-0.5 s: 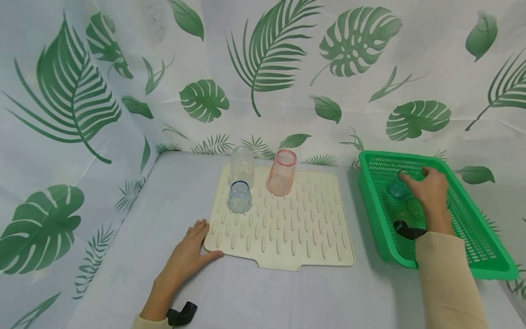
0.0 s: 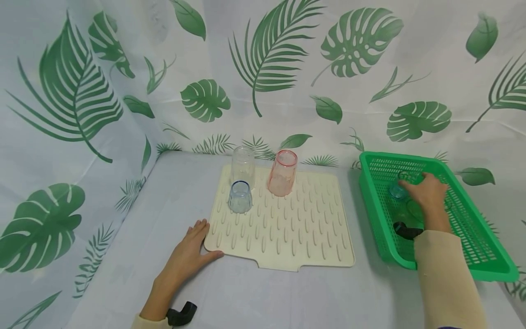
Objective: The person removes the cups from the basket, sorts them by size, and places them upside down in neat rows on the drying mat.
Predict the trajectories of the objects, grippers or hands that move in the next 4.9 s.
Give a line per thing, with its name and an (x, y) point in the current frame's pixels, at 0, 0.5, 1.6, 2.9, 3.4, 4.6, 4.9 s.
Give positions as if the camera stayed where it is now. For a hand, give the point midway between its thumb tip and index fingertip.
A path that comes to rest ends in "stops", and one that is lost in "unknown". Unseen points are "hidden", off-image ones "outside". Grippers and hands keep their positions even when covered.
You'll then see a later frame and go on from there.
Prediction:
short blue transparent cup: (402, 187) (397, 187) (402, 175) (377, 176) (362, 186) (338, 198) (331, 200)
right hand: (421, 175) (415, 179) (417, 168) (384, 167) (369, 180) (342, 193) (334, 197)

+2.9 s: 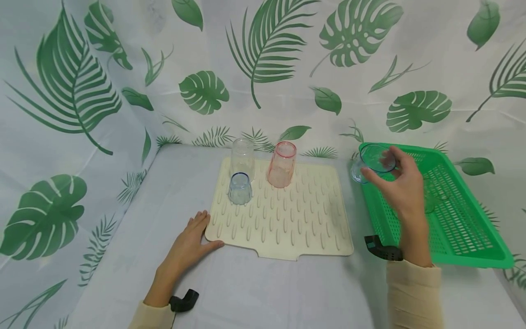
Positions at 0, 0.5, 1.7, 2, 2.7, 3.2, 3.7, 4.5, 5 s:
short blue transparent cup: (372, 164) (356, 175) (330, 186) (323, 188) (298, 204) (283, 214) (276, 221) (270, 220) (265, 216)
right hand: (383, 158) (367, 171) (340, 185) (332, 188) (306, 204) (291, 214) (285, 223) (274, 227) (273, 224)

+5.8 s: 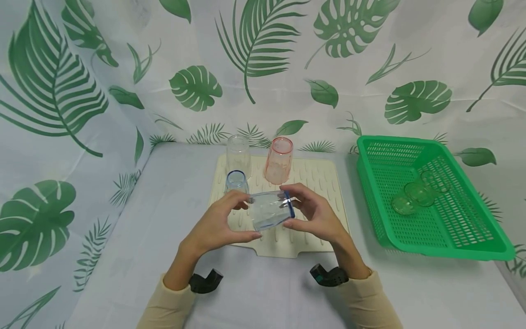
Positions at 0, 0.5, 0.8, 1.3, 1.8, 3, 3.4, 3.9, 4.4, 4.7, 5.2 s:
short blue transparent cup: (271, 209) (278, 204) (285, 200) (289, 189) (285, 185) (281, 189) stops
left hand: (267, 218) (268, 217) (259, 217) (242, 222) (234, 223) (227, 225) stops
right hand: (290, 205) (297, 199) (301, 195) (301, 183) (295, 180) (289, 184) (289, 184) (289, 183) (288, 183) (288, 183) (294, 179)

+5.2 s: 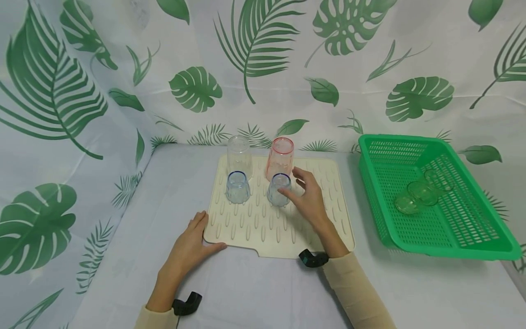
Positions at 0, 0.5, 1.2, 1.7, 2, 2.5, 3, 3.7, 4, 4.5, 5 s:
right hand: (295, 179) (308, 172) (346, 160) (381, 154) (400, 153) (418, 157) (432, 162) (430, 174) (429, 178) (426, 180) (419, 189)

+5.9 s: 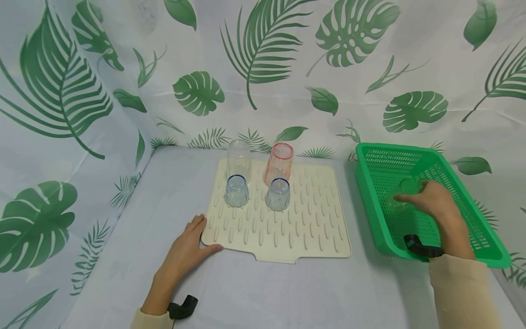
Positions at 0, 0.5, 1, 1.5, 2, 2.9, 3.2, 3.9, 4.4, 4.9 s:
short green transparent cup: (404, 195) (410, 187) (411, 180) (401, 180) (384, 188) (354, 197) (348, 199) (321, 208) (304, 216) (285, 227)
right hand: (419, 189) (425, 178) (426, 168) (413, 172) (393, 179) (358, 193) (351, 196) (328, 206) (310, 214) (290, 224)

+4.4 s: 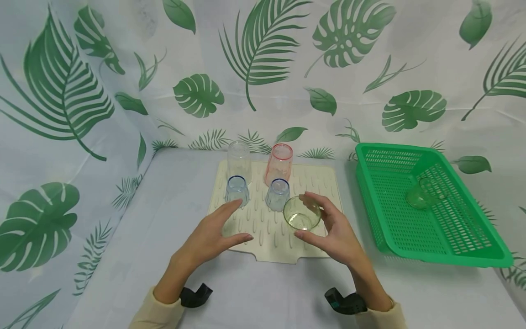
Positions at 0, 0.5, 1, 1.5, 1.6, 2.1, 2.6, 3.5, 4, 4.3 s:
short green transparent cup: (301, 215) (283, 225) (274, 232) (268, 237) (268, 238) (265, 237) (264, 235) (265, 234) (261, 227) (261, 222)
left hand: (256, 218) (272, 228) (276, 235) (278, 238) (278, 239) (276, 237) (273, 235) (260, 236) (247, 234) (235, 232)
right hand: (308, 213) (289, 224) (281, 233) (277, 239) (277, 239) (272, 241) (268, 242) (280, 232) (278, 221) (277, 213)

